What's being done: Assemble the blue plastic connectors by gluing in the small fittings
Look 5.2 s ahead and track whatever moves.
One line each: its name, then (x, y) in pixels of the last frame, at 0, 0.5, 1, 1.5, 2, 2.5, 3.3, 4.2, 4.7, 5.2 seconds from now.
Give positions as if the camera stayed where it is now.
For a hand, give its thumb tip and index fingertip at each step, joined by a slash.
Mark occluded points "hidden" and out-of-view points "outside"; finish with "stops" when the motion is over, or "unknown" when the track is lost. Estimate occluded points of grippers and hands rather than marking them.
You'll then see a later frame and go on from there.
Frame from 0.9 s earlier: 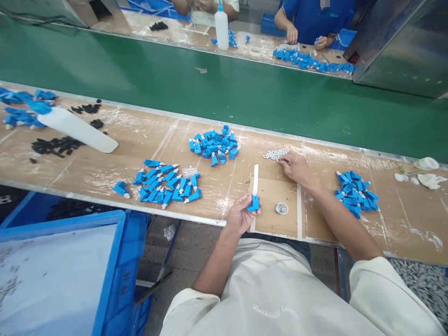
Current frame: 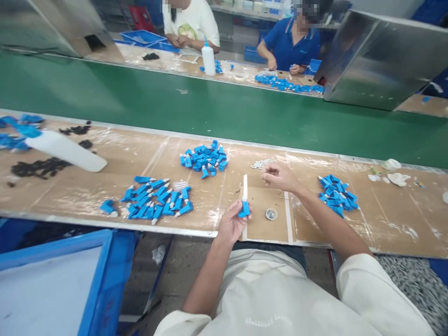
blue plastic connector: (244, 209) (260, 204) (263, 207) (263, 209) (263, 210) (269, 216) (271, 219) hidden hidden hidden
small grey fitting: (264, 172) (271, 198) (270, 199) (267, 202) hidden hidden hidden hidden hidden hidden
left hand: (245, 202)/(245, 203) (259, 197)/(260, 198) (267, 194)/(264, 204) (266, 197)/(266, 206) (267, 199)/(265, 208) (271, 206)/(268, 214) (273, 209)/(271, 216) (213, 182)/(215, 182) (249, 238)/(259, 230) (278, 232)/(281, 231)
right hand: (260, 175)/(259, 178) (272, 195)/(271, 195) (272, 201)/(270, 201) (271, 201)/(267, 205) (274, 205)/(267, 209) (275, 212)/(266, 209) (278, 214)/(268, 211) (326, 181)/(323, 182) (322, 182)/(324, 187) (317, 183)/(318, 184)

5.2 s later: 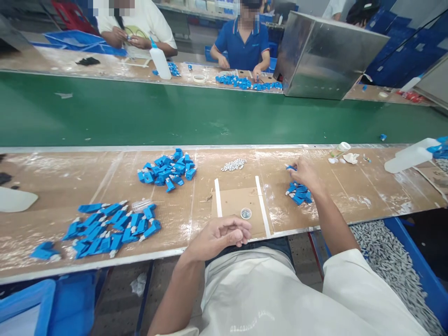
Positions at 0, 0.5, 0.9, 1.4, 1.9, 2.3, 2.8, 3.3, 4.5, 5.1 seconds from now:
blue plastic connector: (293, 168) (235, 216) (217, 209) (217, 210) (222, 210) (237, 215) (237, 216) (236, 218) (227, 216) (228, 217)
thin glue applicator stick: hidden hidden (244, 205) (244, 207) (248, 204) (248, 204) (244, 207) (243, 209) (247, 167) hidden
left hand: (245, 229)/(252, 226) (232, 211)/(236, 207) (216, 206)/(218, 202) (215, 207)/(218, 202) (219, 208)/(222, 207) (234, 208)/(241, 213) (235, 209)/(240, 216) (234, 209)/(240, 216) (225, 209)/(230, 212) (226, 210)/(232, 212)
right hand: (286, 172)/(288, 173) (252, 218)/(250, 205) (242, 206)/(242, 202) (245, 205)/(241, 207) (249, 198)/(251, 202) (253, 198)/(253, 199) (247, 205)/(246, 206) (244, 208)/(243, 209) (246, 169)/(245, 172) (241, 166)/(240, 170)

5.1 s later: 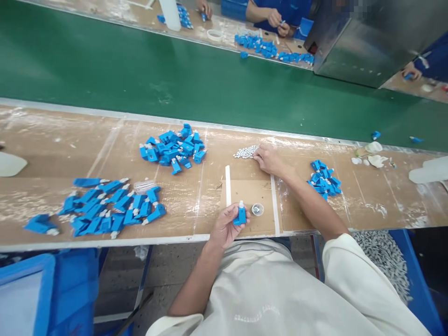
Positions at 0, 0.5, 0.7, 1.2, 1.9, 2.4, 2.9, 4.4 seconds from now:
blue plastic connector: (240, 216) (240, 214) (240, 214) (239, 211) (247, 210) (245, 212) (245, 212) (250, 216)
small grey fitting: hidden hidden hidden (252, 162) (259, 203) (265, 204) (258, 211) hidden
left hand: (239, 208)/(243, 210) (238, 207)/(243, 207) (238, 207)/(243, 207) (236, 207)/(241, 205) (247, 204)/(250, 203) (246, 206)/(244, 205) (244, 205)/(242, 203) (249, 211)/(249, 211)
right hand: (255, 157)/(253, 160) (255, 155)/(252, 158) (253, 157)/(251, 160) (249, 165)/(250, 168) (263, 202)/(262, 200) (269, 199)/(263, 200) (260, 209)/(258, 206) (256, 211)/(250, 203)

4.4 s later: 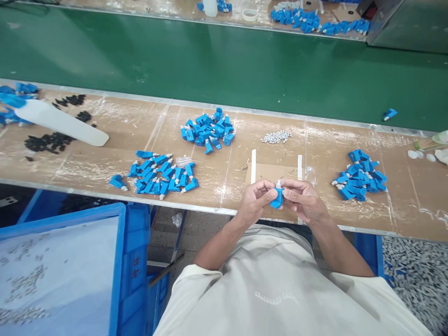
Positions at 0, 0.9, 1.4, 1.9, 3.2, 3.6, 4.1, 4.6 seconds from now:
blue plastic connector: (390, 114) (390, 114) (366, 110) (349, 108) (259, 186) (258, 187) (278, 200) (279, 201)
thin glue applicator stick: hidden hidden hidden hidden (283, 188) (285, 190) (295, 191) (291, 192)
left hand: (277, 192)/(275, 194) (240, 162)/(236, 161) (250, 185)/(252, 187) (243, 177)/(247, 181) (260, 179)/(260, 176) (259, 178)/(259, 176) (278, 191)/(278, 193) (280, 192)/(280, 195)
right hand: (284, 193)/(277, 186) (333, 164)/(332, 160) unknown

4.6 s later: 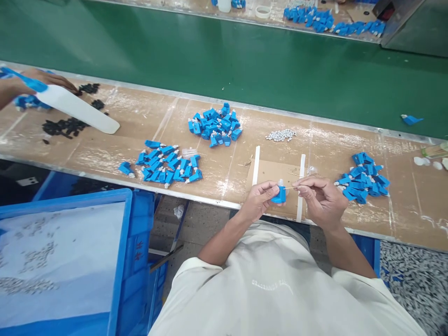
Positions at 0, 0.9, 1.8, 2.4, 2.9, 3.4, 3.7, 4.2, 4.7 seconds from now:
blue plastic connector: (279, 194) (270, 191) (266, 190) (273, 200) (291, 210) (320, 227) (312, 204) (308, 203) (300, 199)
thin glue applicator stick: (292, 189) (299, 183) hidden hidden hidden hidden hidden hidden hidden
small grey fitting: hidden hidden hidden hidden hidden hidden (316, 202) (307, 196) (301, 193)
left hand: (281, 188)/(281, 191) (271, 185)/(276, 188) (268, 184)/(270, 187) (267, 191)/(263, 188) unknown
right hand: (298, 188)/(298, 186) (310, 177)/(308, 179) (294, 143)/(288, 144) (286, 147)/(288, 144) (287, 164)/(286, 164) (322, 210)/(315, 204) (326, 203)/(318, 202) (311, 199)/(305, 197) (300, 195)/(300, 195)

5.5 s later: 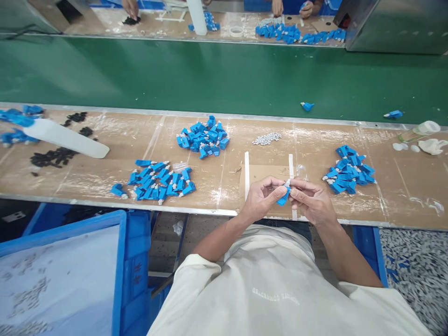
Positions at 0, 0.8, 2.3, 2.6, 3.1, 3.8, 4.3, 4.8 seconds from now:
blue plastic connector: (307, 106) (307, 106) (273, 175) (254, 178) (254, 181) (255, 185) (267, 193) (266, 194)
left hand: (291, 191)/(288, 192) (212, 133)/(215, 135) (273, 175)/(275, 168) (255, 177)/(257, 166) (255, 178)/(259, 172) (256, 180)/(260, 182) (267, 186)/(274, 194) (267, 187)/(272, 196)
right hand: (291, 194)/(285, 184) (323, 145)/(323, 147) (294, 187)/(296, 169) (279, 190)/(277, 184) (278, 187)/(276, 188) (284, 186)/(285, 189) (297, 184)/(297, 184) (285, 189)/(284, 188)

